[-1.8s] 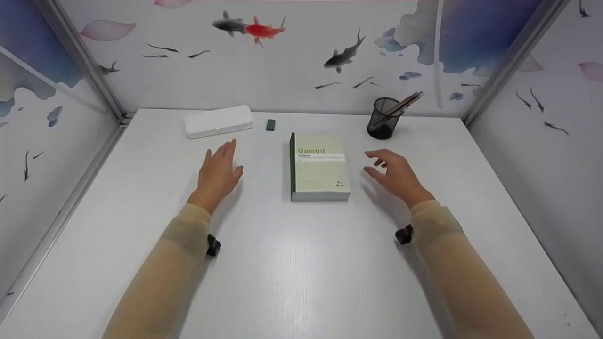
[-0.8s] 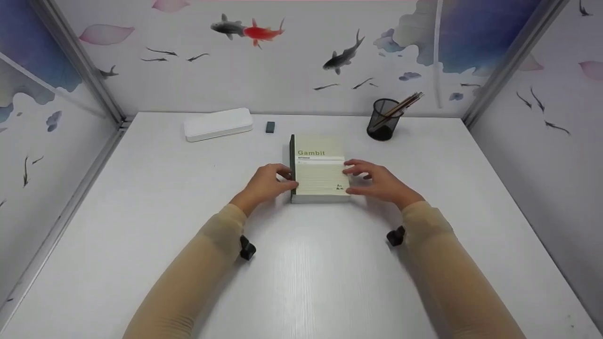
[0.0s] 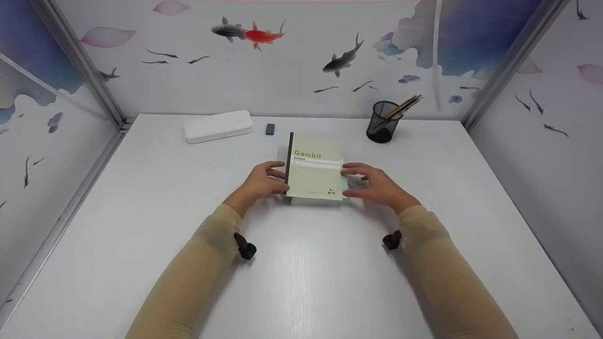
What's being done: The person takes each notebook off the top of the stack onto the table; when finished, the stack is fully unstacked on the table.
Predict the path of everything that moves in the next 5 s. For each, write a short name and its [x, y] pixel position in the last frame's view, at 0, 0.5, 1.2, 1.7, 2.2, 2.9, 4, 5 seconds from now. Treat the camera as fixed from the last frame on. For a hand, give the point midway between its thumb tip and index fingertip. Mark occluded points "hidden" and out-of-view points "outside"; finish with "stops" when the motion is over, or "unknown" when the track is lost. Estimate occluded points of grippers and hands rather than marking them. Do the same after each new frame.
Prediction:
beige notebook with black spine: [314, 166] [312, 166] [267, 157] [253, 170] [255, 174] stops
left hand: [293, 176] [291, 175] [246, 170] [233, 177] [237, 186] [239, 190] [298, 179] [294, 178]

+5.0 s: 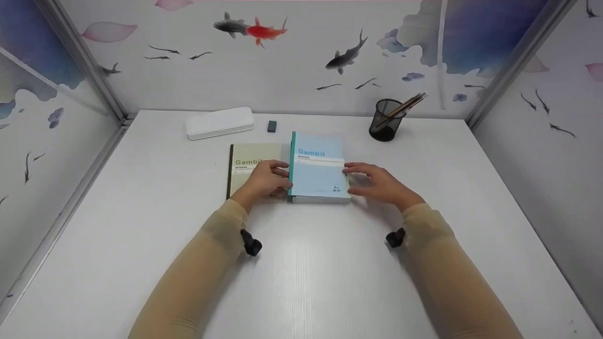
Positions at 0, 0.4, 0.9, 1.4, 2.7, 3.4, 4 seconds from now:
blue notebook with teal spine: [318, 165] [311, 166] [302, 165] [264, 155] [189, 175] stops
left hand: [296, 176] [290, 176] [280, 175] [240, 169] [167, 183] [173, 192] [239, 175]

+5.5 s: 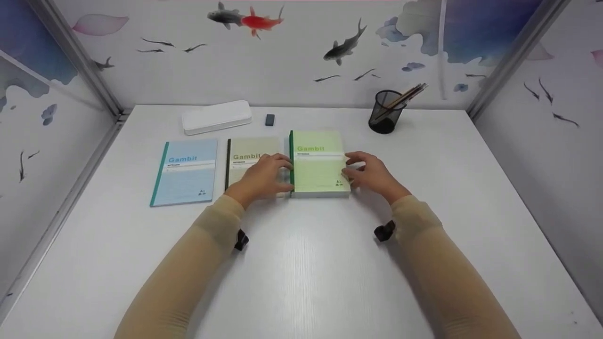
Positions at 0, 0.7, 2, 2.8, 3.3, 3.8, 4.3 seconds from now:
green notebook with green spine: [318, 161] [319, 161] [338, 165] [381, 164] [388, 169] stops
right hand: [348, 165] [347, 167] [369, 167] [410, 169] [417, 172] [409, 178] [406, 182]

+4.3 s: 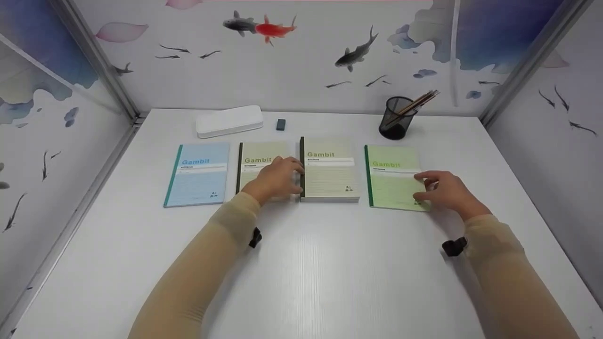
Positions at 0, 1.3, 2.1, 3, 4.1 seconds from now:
beige notebook with black spine: [330, 167] [330, 167] [329, 166] [336, 169] [376, 168]
right hand: [416, 188] [364, 174] [356, 171] [363, 170] [405, 169]

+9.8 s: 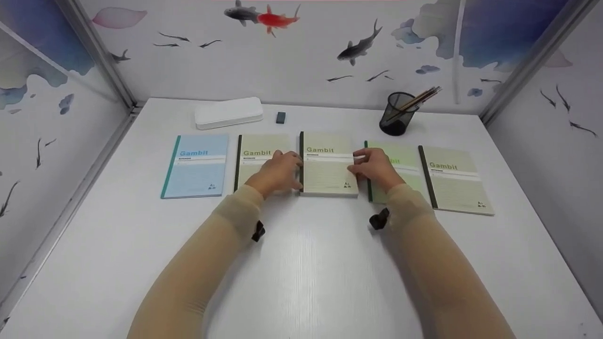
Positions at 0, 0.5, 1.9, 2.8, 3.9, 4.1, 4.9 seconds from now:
beige notebook with black spine: [329, 162] [328, 163] [343, 175] [340, 231] [338, 242] stops
right hand: [354, 163] [355, 163] [376, 175] [373, 230] [366, 244] [365, 234] [362, 169]

